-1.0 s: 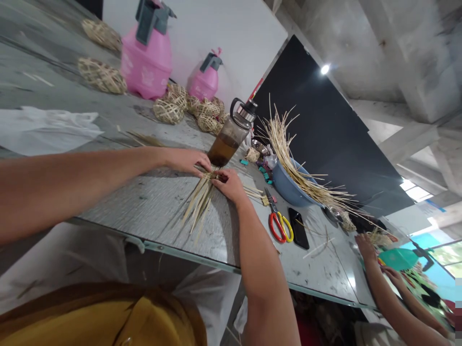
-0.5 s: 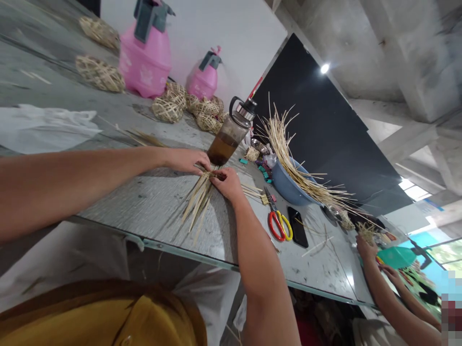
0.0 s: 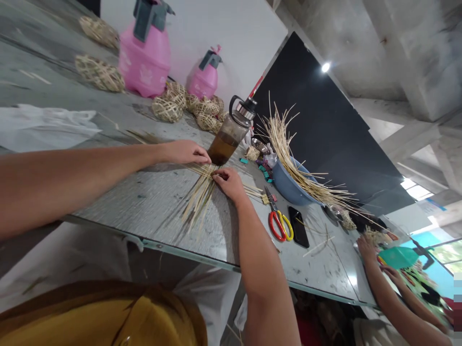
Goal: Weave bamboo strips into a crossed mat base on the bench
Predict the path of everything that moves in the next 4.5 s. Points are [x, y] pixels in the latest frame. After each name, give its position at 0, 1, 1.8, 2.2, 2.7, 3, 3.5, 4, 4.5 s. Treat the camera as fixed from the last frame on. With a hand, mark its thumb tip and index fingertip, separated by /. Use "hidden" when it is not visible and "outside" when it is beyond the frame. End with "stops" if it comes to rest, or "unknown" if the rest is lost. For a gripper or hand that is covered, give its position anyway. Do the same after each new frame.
left hand: [206, 162]/[207, 165] [206, 175]/[210, 170] stops

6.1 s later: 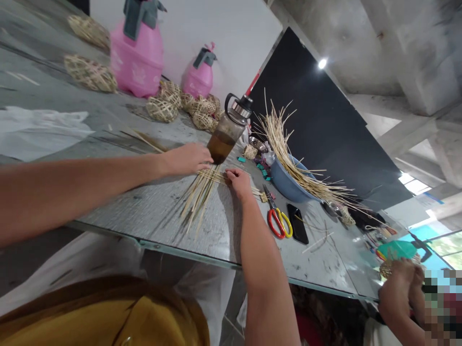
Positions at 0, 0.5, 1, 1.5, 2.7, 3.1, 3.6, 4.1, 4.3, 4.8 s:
right hand: [227, 174]/[223, 173] [214, 166]/[222, 155] [210, 171]/[215, 165] [217, 180]/[222, 171] [214, 181]/[221, 170] [203, 181]/[205, 170] [202, 181]/[204, 170] unknown

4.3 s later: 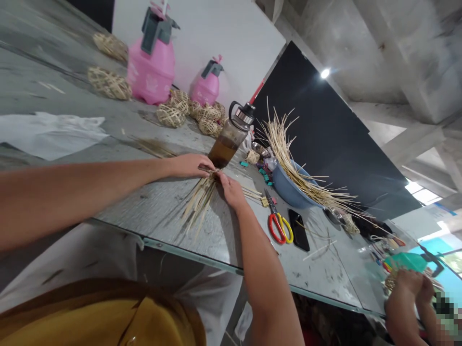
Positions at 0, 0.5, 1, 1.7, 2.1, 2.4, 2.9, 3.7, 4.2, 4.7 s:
right hand: [220, 176]/[213, 173] [220, 183]/[220, 179] [219, 183]/[217, 181] [219, 184]/[217, 181] [218, 184]/[216, 181] [219, 184]/[216, 181] [218, 178]/[218, 184] [213, 180]/[213, 175] stops

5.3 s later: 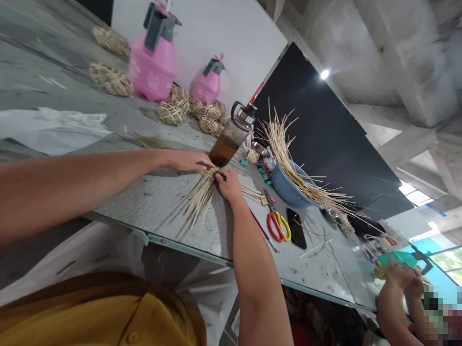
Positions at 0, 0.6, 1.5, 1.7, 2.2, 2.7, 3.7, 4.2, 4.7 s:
right hand: [216, 176]/[213, 175] [227, 171]/[222, 171] [214, 178]/[212, 177] [221, 172]/[218, 171] [213, 178]/[212, 175] [211, 180]/[211, 175] [212, 179]/[211, 177] stops

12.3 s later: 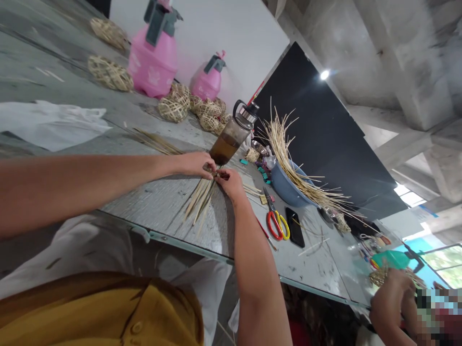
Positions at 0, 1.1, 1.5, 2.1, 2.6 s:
left hand: [210, 179]/[213, 173] [210, 174]/[212, 174] [207, 173]/[212, 172] [208, 176]/[214, 169] [207, 168]/[207, 168]

